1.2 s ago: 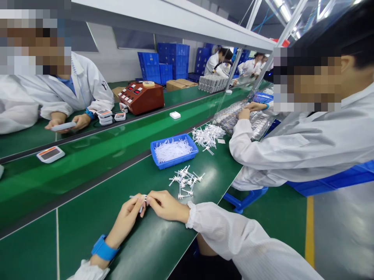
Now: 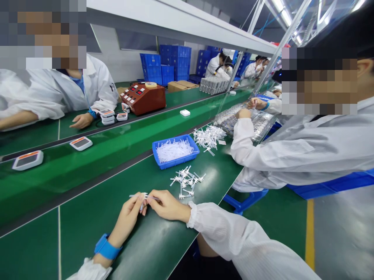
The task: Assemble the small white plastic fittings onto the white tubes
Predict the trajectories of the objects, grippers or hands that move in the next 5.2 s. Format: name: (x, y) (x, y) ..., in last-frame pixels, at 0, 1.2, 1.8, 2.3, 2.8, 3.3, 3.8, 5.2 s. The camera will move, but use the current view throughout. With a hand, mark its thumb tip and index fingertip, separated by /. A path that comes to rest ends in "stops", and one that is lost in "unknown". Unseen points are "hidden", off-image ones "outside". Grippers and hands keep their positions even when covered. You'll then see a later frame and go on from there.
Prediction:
left hand: (145, 195)/(145, 208) (147, 196)/(146, 210) (146, 196)/(144, 212) (146, 196)/(144, 211) (148, 196)/(145, 212) (146, 197)/(145, 216) (147, 198)/(148, 215) (145, 198)/(145, 213)
right hand: (149, 201)/(150, 207) (149, 201)/(151, 207) (149, 200)/(150, 206) (149, 200)/(150, 206) (149, 200)/(150, 206) (147, 202)/(146, 211) (147, 203)/(147, 213) (146, 204)/(146, 214)

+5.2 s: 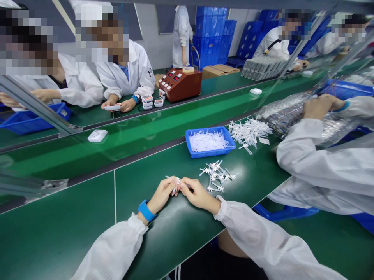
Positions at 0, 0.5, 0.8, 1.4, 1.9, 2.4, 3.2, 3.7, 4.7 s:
white plastic fitting with tubes: (178, 181) (177, 181) (180, 171) (179, 174) (178, 175) hidden hidden hidden hidden
white plastic fitting with tubes: hidden hidden hidden hidden hidden hidden (230, 176) (237, 173) (188, 176)
left hand: (178, 179)/(176, 192) (176, 177)/(176, 189) (166, 173)/(171, 175) (176, 174)/(179, 178) (176, 175)/(179, 180) (170, 176)/(177, 180) (190, 182)/(189, 187) (204, 183)/(204, 189) (189, 178)/(188, 176)
right hand: (179, 185)/(178, 193) (179, 182)/(177, 192) (185, 177)/(179, 177) (188, 178)/(179, 172) (187, 180)/(182, 180) (238, 147)/(234, 145) (238, 178)/(233, 174) (243, 175)/(241, 177) (215, 140)/(213, 144)

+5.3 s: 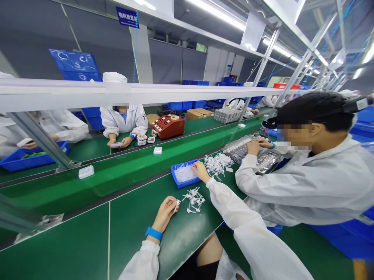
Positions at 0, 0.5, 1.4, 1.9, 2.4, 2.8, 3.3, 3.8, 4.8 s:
white plastic fitting with tubes: (178, 204) (174, 202) hidden hidden (166, 195) (167, 194) hidden hidden (165, 195)
thin translucent white tube: (190, 166) (187, 190) hidden hidden (168, 195) (170, 193) hidden hidden hidden
left hand: (177, 202)/(176, 201) (174, 197)/(173, 199) (169, 193)/(169, 198) (169, 193)/(169, 199) (165, 193)/(166, 197) (167, 193)/(167, 193) (169, 193)/(169, 195) (168, 192)/(168, 194) (162, 190)/(168, 188)
right hand: (192, 167)/(192, 167) (185, 185)/(184, 188) (170, 196)/(168, 198) (171, 196)/(165, 194) (171, 197)/(165, 197) (171, 194)/(169, 197) (170, 195)/(167, 194) (170, 194)/(168, 195) (168, 199)/(165, 201)

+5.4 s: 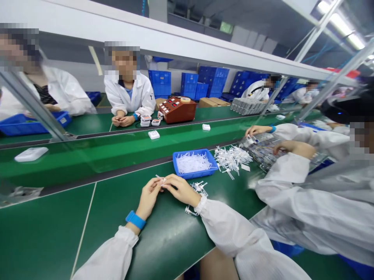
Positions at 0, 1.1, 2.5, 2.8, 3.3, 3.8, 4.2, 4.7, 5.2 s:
right hand: (165, 186)/(160, 186) (166, 188)/(162, 187) (166, 186)/(166, 188) stops

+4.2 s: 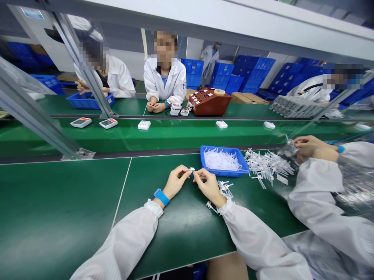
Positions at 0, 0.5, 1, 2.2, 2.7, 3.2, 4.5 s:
left hand: (192, 172)/(191, 175) (192, 171)/(192, 174) (192, 171)/(192, 174) (192, 172)/(192, 173) (191, 170)/(187, 181) (192, 170)/(187, 181) (191, 170)/(189, 178)
right hand: (194, 173)/(194, 177) (195, 173)/(193, 176) (194, 173)/(193, 177) (194, 173)/(193, 176) (191, 177)/(191, 182) (192, 177)/(192, 185) (193, 176)/(192, 182)

